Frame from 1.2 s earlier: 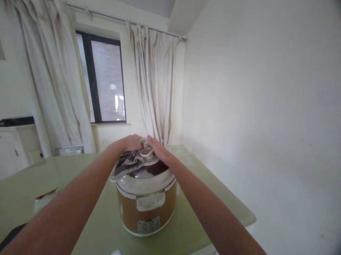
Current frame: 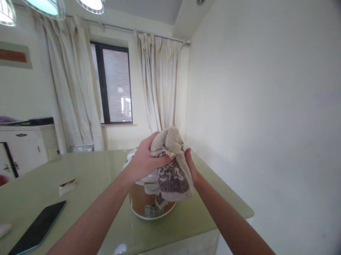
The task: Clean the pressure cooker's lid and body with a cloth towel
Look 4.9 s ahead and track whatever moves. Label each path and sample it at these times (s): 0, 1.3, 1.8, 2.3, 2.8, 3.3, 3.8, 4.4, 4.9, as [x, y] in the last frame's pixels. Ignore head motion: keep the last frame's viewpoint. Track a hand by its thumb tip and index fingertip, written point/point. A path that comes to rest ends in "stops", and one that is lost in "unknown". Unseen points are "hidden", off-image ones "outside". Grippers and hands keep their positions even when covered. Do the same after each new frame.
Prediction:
beige patterned cloth towel: [172, 164] [166, 155] [165, 156] [148, 168] [168, 153] [170, 148] [170, 149] [172, 159] [170, 158]
left hand: [173, 156]/[170, 140] [154, 148]/[158, 145] [150, 146]/[155, 143] [141, 139]/[149, 141] [146, 149]/[151, 149] [146, 148]/[149, 147] [146, 149]/[150, 148] [147, 148]/[150, 148] [147, 147]/[149, 152]
right hand: [186, 145]/[165, 149] [165, 160]/[163, 152] [167, 163]/[162, 152] [147, 180]/[142, 163] [166, 156]/[164, 147] [169, 151]/[167, 148] [165, 145]/[167, 146] [167, 155]/[168, 154] [168, 158]/[167, 156]

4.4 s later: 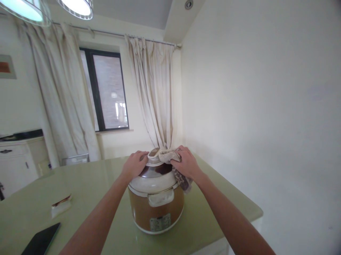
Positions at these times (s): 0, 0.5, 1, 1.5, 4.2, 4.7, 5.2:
beige patterned cloth towel: [175, 164] [173, 163] [156, 179] [179, 206] [184, 167] [177, 181] [149, 199]
left hand: [147, 155]/[150, 154] [147, 153]/[150, 158] [140, 155]/[141, 155] [137, 154]/[138, 154] unknown
right hand: [170, 160]/[170, 159] [170, 164]/[169, 162] [153, 189]/[151, 173] [177, 217]/[181, 198] [182, 163]/[183, 155] [175, 185]/[175, 170] [142, 236]/[133, 230]

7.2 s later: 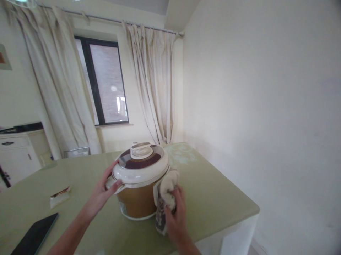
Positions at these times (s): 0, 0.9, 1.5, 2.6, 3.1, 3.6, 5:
beige patterned cloth towel: [167, 198] [144, 201] [130, 193] [158, 194] [136, 182] [137, 195] [136, 196]
white and gold pressure cooker: [141, 181] [143, 180] [152, 181] stops
left hand: [122, 177]/[118, 161] [142, 202]/[122, 193] [120, 176]/[124, 173] [176, 208]/[181, 201] [130, 173]/[113, 169] [129, 190]/[127, 184] [129, 192]/[127, 183]
right hand: [164, 200]/[165, 185] [135, 149]/[137, 142] [140, 147]/[149, 145] [149, 144]/[143, 142] stops

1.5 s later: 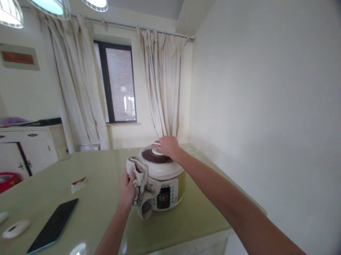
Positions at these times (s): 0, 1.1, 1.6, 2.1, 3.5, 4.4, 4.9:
beige patterned cloth towel: [142, 186] [168, 189] [148, 176] [148, 189] [147, 189] [161, 198] [150, 167]
left hand: [134, 170]/[136, 168] [184, 203]/[189, 197] [143, 168]/[128, 163] [141, 183]/[138, 178] [141, 185]/[139, 177] [166, 204]/[172, 194] [146, 159]/[138, 152]
right hand: [151, 145]/[159, 143] [160, 142]/[154, 141] stops

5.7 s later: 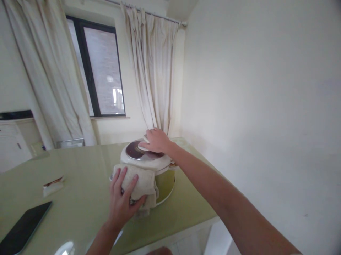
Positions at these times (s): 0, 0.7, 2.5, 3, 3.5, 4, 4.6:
beige patterned cloth towel: [137, 184] [147, 206] [163, 197] [135, 177] [125, 148] [130, 165] [138, 190]
left hand: [141, 189]/[136, 176] [158, 214]/[166, 206] [162, 194]/[170, 184] [134, 173]/[130, 160] [131, 139]/[130, 141] unknown
right hand: [136, 145]/[145, 138] [138, 138]/[138, 140] [139, 138]/[138, 139] [138, 137]/[138, 140] [137, 138]/[138, 130] [136, 139]/[138, 133] [136, 139]/[138, 136]

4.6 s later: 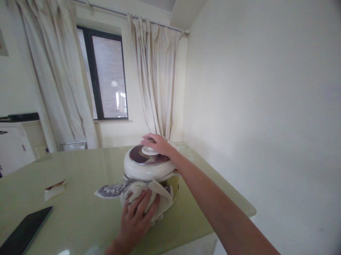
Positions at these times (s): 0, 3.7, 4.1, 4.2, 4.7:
beige patterned cloth towel: [141, 196] hidden hidden [130, 216] [191, 191]
right hand: [140, 142]/[141, 139] [142, 144]/[144, 132] [143, 142]/[145, 132] [148, 140]/[148, 133] [187, 236]/[197, 199]

